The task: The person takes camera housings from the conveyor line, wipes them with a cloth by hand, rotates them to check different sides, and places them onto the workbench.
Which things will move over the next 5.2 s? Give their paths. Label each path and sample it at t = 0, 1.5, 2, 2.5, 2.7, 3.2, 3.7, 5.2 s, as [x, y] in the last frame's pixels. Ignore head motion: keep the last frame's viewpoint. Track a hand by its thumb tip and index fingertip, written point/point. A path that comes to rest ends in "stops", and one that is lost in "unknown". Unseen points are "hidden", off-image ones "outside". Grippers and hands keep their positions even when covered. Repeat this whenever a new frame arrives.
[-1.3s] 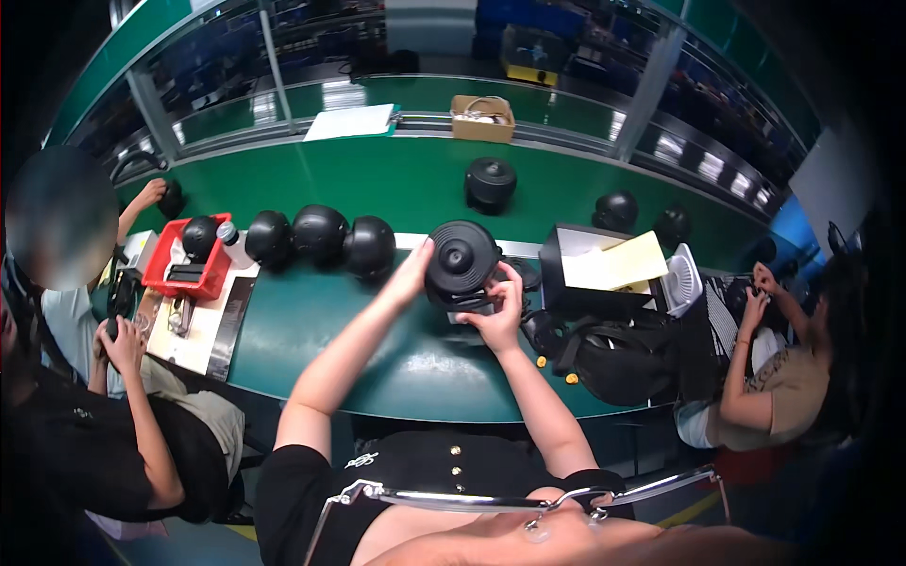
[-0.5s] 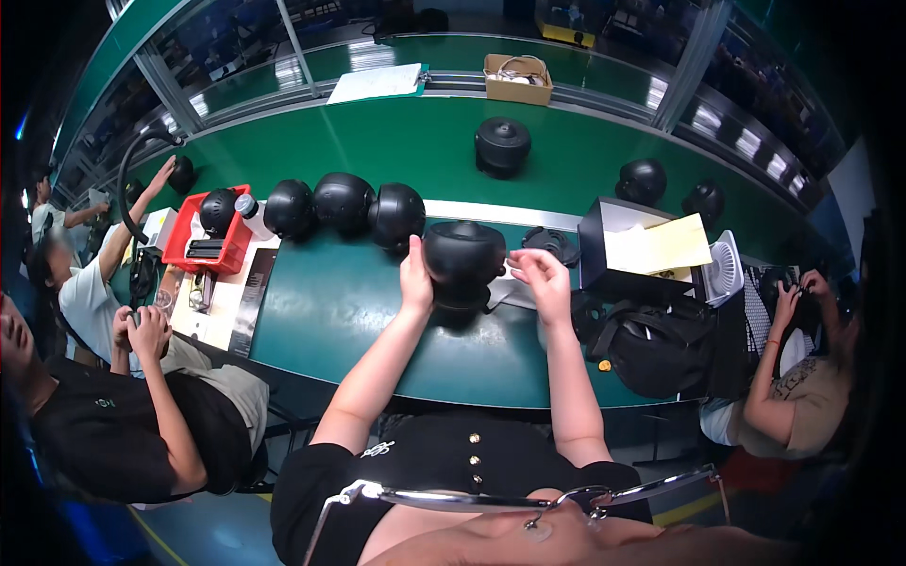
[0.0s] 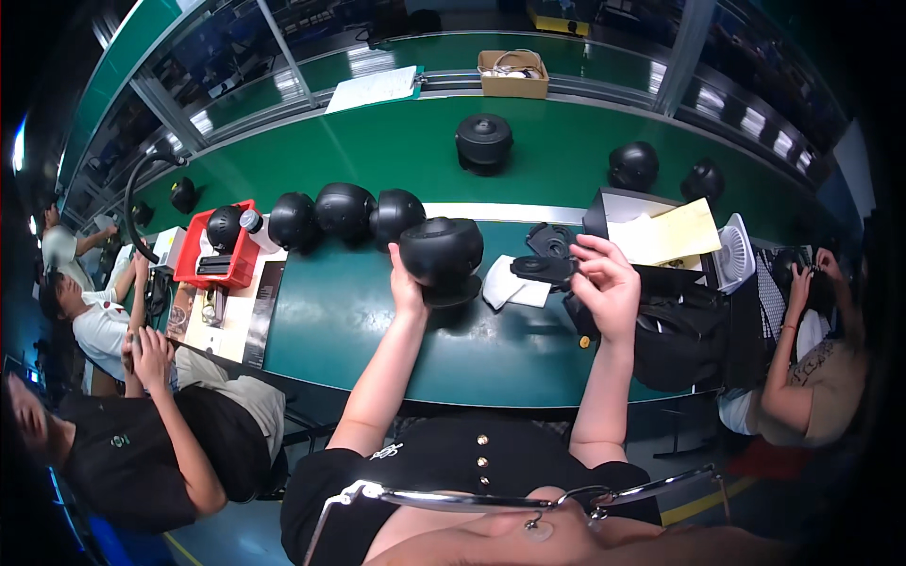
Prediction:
black camera housing: [442, 258] [480, 274] [497, 275] [488, 264] [489, 270] [438, 265] [438, 260] [435, 268]
white cloth: [512, 286] [512, 286] hidden hidden hidden [504, 293] [509, 278] [531, 287]
left hand: [388, 248]/[423, 236] [458, 260]/[449, 236] [453, 264]/[470, 260] [503, 314]/[464, 241] unknown
right hand: [566, 276]/[569, 271] [478, 314]/[506, 251] [540, 265]/[515, 248] [541, 255]/[517, 249] [537, 257]/[514, 251] [517, 273]/[514, 261] [516, 293]/[513, 280] [476, 255]/[480, 264]

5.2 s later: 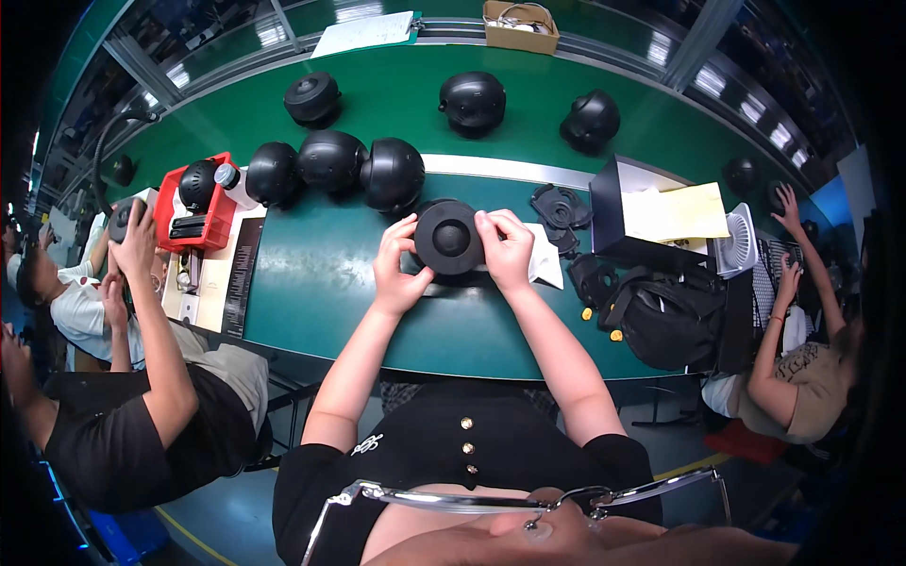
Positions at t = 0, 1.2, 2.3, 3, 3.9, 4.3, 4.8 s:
black camera housing: [449, 239] [548, 235] [639, 124] stops
black camera housing: [471, 102] [471, 102] [456, 135] [398, 245] stops
black camera housing: [590, 120] [590, 120] [515, 110] [514, 187] [533, 247] [532, 231] [534, 235]
left hand: [435, 259]/[419, 251] [409, 215]/[408, 195] [429, 165]/[452, 102] [510, 219]/[487, 131] [463, 199]/[490, 195] [439, 191]/[476, 188] [467, 204]/[504, 204]
right hand: [479, 216]/[482, 225] [489, 259]/[490, 195] [508, 81]/[559, 68] [496, 213]/[529, 154] [586, 224]/[562, 214] [603, 258]/[612, 253] [556, 260]/[585, 214]

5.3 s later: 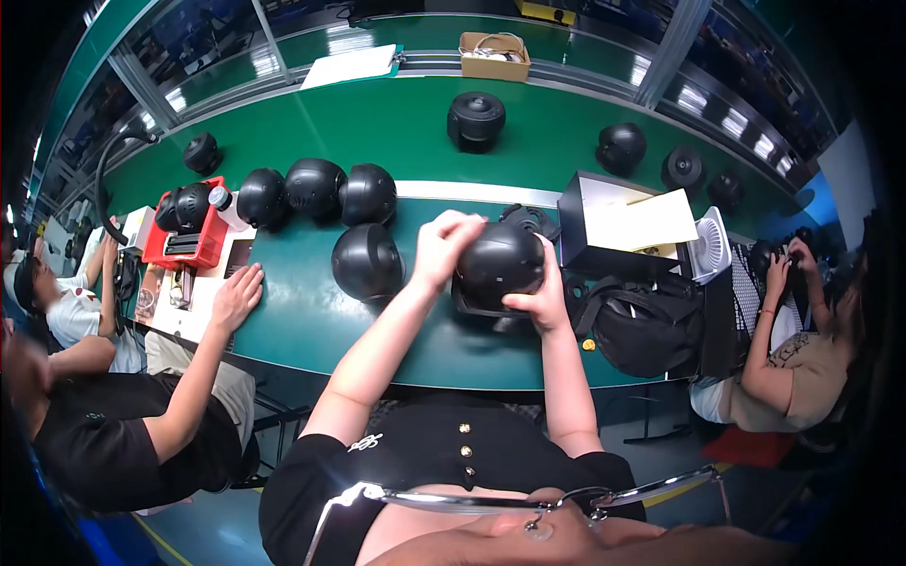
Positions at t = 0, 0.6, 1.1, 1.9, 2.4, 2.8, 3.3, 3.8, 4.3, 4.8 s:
black camera housing: [498, 266] [508, 246] [493, 256] [468, 227] [439, 117] [445, 124] stops
black camera housing: [620, 147] [620, 147] [620, 147] [620, 147] [620, 147] [530, 119] [476, 248] [507, 246] [515, 239] [538, 259]
left hand: [479, 233]/[478, 224] [479, 255]/[455, 222] [501, 307]/[455, 213] [476, 265]/[444, 209] [476, 256]/[455, 220] [475, 253]/[467, 224] [434, 229]/[487, 236] [445, 257]/[470, 239] [438, 256]/[461, 232] [449, 245]/[495, 256]
right hand: [505, 301]/[524, 234] [554, 268]/[524, 234] [545, 248]/[501, 237] [480, 277]/[524, 205] [470, 135]/[478, 104] [550, 132]/[553, 103] [492, 284]/[508, 227] [520, 267]/[533, 260] [567, 283]/[578, 278] [552, 270]/[541, 231]

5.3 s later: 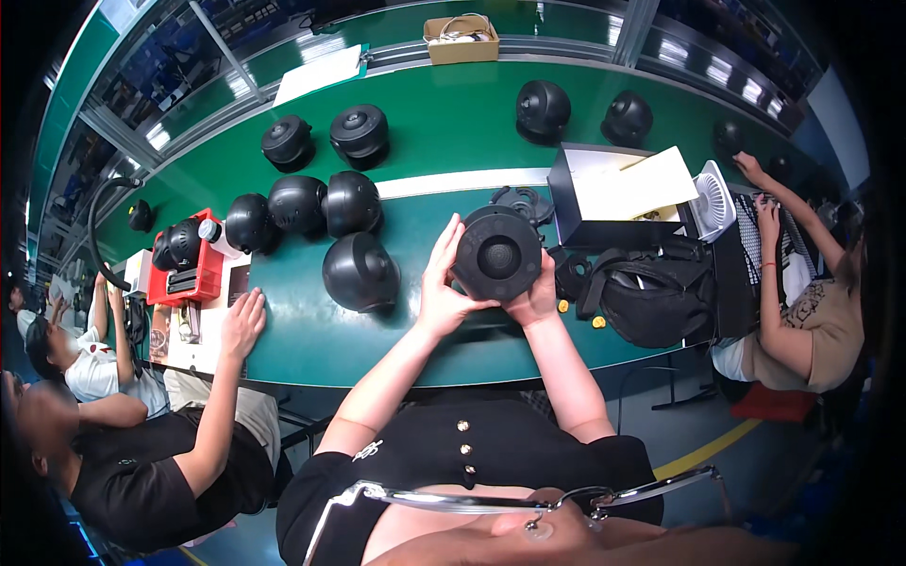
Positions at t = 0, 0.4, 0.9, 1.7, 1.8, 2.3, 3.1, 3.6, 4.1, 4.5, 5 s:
black camera housing: [498, 253] [480, 261] [473, 272] [347, 131] [337, 141] stops
black camera housing: [542, 110] [542, 110] [542, 110] [542, 110] [542, 110] [443, 242] [473, 256] [473, 251] [463, 249] [488, 245] [488, 242]
left hand: [504, 309]/[467, 225] [472, 280]/[471, 255] [486, 248]/[465, 250] [460, 240]/[458, 230] [455, 240]/[454, 231] [405, 223]/[428, 206] [425, 239]/[450, 221] [436, 246]/[437, 212] [417, 241]/[441, 216] [420, 236]/[466, 229] [513, 293]/[459, 219]
right hand: [546, 247]/[503, 227] [532, 247]/[492, 234] [518, 257]/[491, 240] [401, 137]/[392, 112] [418, 109]/[419, 76] [484, 220]/[483, 189] [474, 263]/[501, 210] [496, 253]/[508, 246] [508, 257]/[511, 246] [520, 244]/[509, 212] [526, 234]/[498, 226]

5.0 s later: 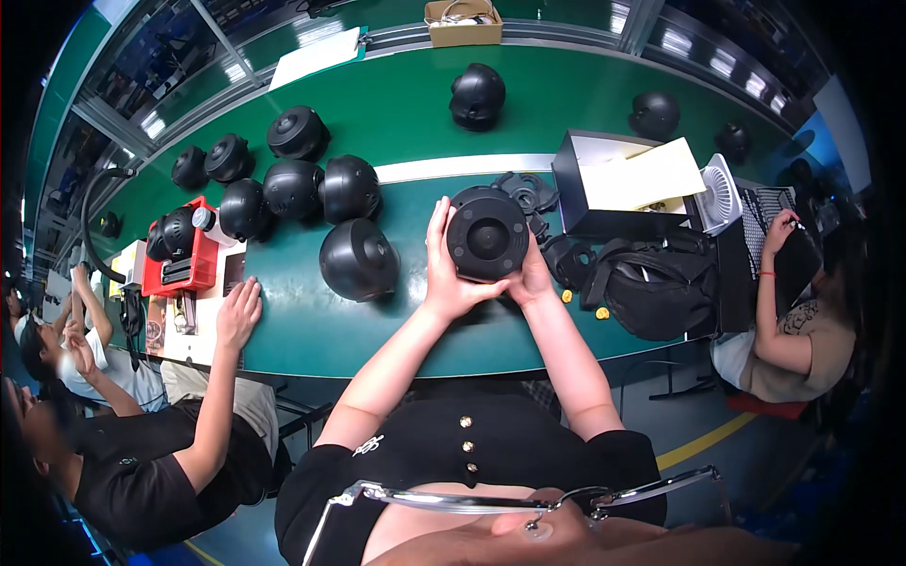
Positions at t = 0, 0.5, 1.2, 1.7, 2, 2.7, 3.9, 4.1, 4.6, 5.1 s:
black camera housing: [487, 235] [489, 131] [473, 97] [473, 97] [473, 97] [470, 99] [367, 100] stops
black camera housing: [477, 96] [477, 96] [433, 100] [455, 204] [470, 238] [490, 234] [472, 238] [470, 243] [452, 229] [491, 242]
left hand: [512, 285]/[456, 207] [403, 229]/[410, 200] [455, 237]/[452, 213] [393, 228]/[398, 202] [425, 241]/[428, 200] [480, 106]/[426, 98] [424, 199]/[467, 206] [434, 221]/[460, 211] [399, 219]/[437, 204] [437, 211]/[477, 206]
right hand: [526, 224]/[497, 214] [506, 132]/[532, 101] [424, 99]/[462, 61] [456, 222]/[471, 153] [511, 225]/[481, 210] [522, 237]/[519, 215] [516, 230]/[513, 216] [515, 234]/[518, 230] [616, 254]/[626, 245] [527, 261]/[539, 203]

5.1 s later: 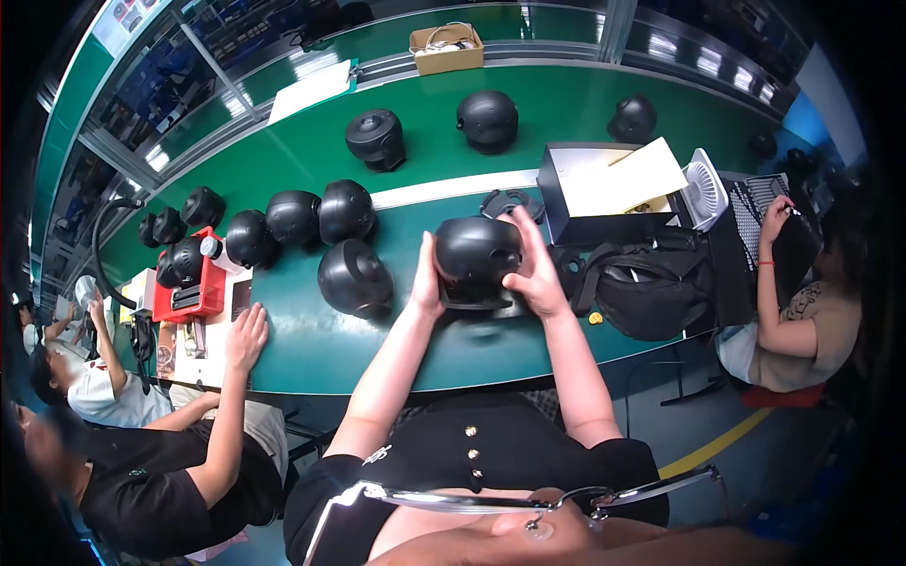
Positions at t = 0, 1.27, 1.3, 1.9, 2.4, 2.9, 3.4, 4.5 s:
black camera housing: [477, 258] [442, 245] [438, 243] [443, 244] [455, 248] [499, 232] [486, 251] [436, 125]
left hand: [421, 231]/[460, 224] [477, 297]/[396, 223] [471, 295]/[389, 222] [473, 289]/[395, 221] [468, 285]/[419, 218] [443, 248]/[452, 248] [501, 300]/[445, 220] [493, 266]/[474, 238]
right hand: [506, 273]/[518, 216] [519, 285]/[540, 265] [522, 285]/[543, 265] [493, 266]/[501, 252] [495, 246]/[497, 255] [535, 233]/[524, 206] [532, 260]/[504, 226] [444, 109]/[445, 95]

